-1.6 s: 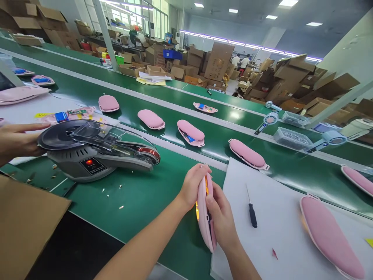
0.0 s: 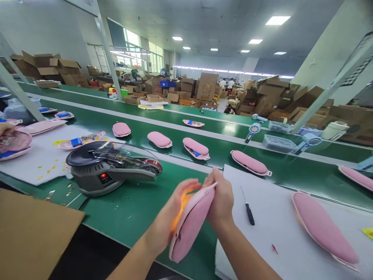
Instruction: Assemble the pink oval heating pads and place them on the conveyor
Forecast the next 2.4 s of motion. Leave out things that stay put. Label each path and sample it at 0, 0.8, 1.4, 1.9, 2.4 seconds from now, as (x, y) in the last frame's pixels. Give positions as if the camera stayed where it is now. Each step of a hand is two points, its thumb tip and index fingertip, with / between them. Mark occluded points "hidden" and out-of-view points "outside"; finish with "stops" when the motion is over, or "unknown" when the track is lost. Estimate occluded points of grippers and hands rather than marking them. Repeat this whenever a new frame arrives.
pink oval heating pad: (191, 222) (190, 220) (236, 210) (257, 214) (238, 205)
left hand: (183, 188)/(199, 179) (181, 227)/(184, 215) (206, 223)/(213, 212) (234, 224)/(242, 222) (221, 221)/(221, 211)
right hand: (212, 168)/(212, 190) (209, 237)/(204, 218) (250, 244)/(247, 228) (260, 238)/(253, 224) (241, 226)/(236, 217)

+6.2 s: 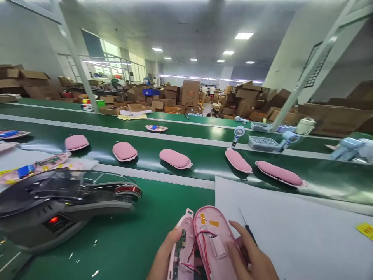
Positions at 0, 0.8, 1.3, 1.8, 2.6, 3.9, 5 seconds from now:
pink oval heating pad: (198, 245) (203, 276) outside outside outside outside outside
left hand: (187, 223)/(199, 225) (185, 228)/(198, 238) (186, 232)/(198, 245) (189, 229)/(201, 245) (197, 250)/(205, 230) (203, 242)/(209, 231) (206, 240)/(210, 241)

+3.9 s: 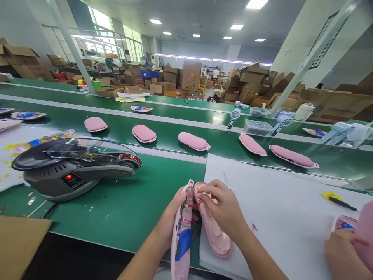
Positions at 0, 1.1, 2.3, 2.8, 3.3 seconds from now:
pink oval heating pad: (195, 227) (195, 227) (198, 232) (194, 226) (190, 221)
left hand: (187, 193)/(194, 191) (189, 191)/(193, 195) (197, 195)/(199, 191) unknown
right hand: (199, 195)/(195, 197) (194, 201)/(201, 208) (200, 208)/(200, 211) unknown

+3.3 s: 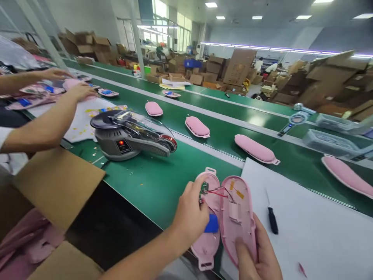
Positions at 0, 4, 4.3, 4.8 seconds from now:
pink oval heating pad: (223, 222) (217, 236) (232, 217) (233, 211)
left hand: (203, 202)/(212, 178) (245, 234)/(259, 236) (217, 217)/(225, 203) (222, 200)/(223, 196)

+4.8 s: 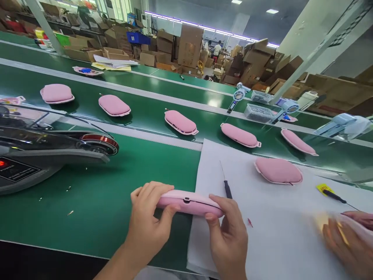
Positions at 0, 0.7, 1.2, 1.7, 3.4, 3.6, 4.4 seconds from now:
pink oval heating pad: (189, 203) (180, 206) (188, 205) (189, 204) (172, 125) stops
pink oval heating pad: (181, 122) (181, 122) (181, 122) (181, 122) (198, 123) (186, 134) (183, 223)
left hand: (173, 199)/(175, 193) (160, 200)/(167, 191) (158, 200)/(165, 190) (173, 201)/(179, 196) unknown
right hand: (209, 209)/(207, 198) (178, 204)/(186, 192) (190, 201)/(194, 185) (199, 203)/(192, 196) (197, 124)/(201, 119) (181, 148)/(186, 121) (203, 225)/(191, 213)

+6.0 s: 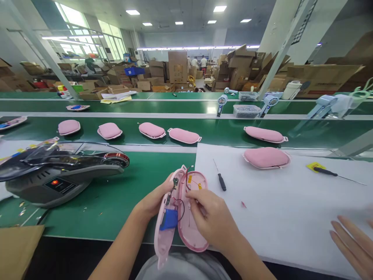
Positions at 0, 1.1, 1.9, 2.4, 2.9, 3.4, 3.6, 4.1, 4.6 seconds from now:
pink oval heating pad: (180, 214) (178, 215) (179, 216) (183, 216) (187, 217) (188, 218) (188, 219) (186, 219) (184, 222)
right hand: (194, 200)/(184, 201) (190, 201)/(179, 202) (187, 183)/(185, 187) (190, 201)/(190, 208) (191, 200)/(194, 206) (199, 189)/(199, 194) (193, 193)/(195, 199) (230, 194)/(233, 196) (185, 194)/(189, 204)

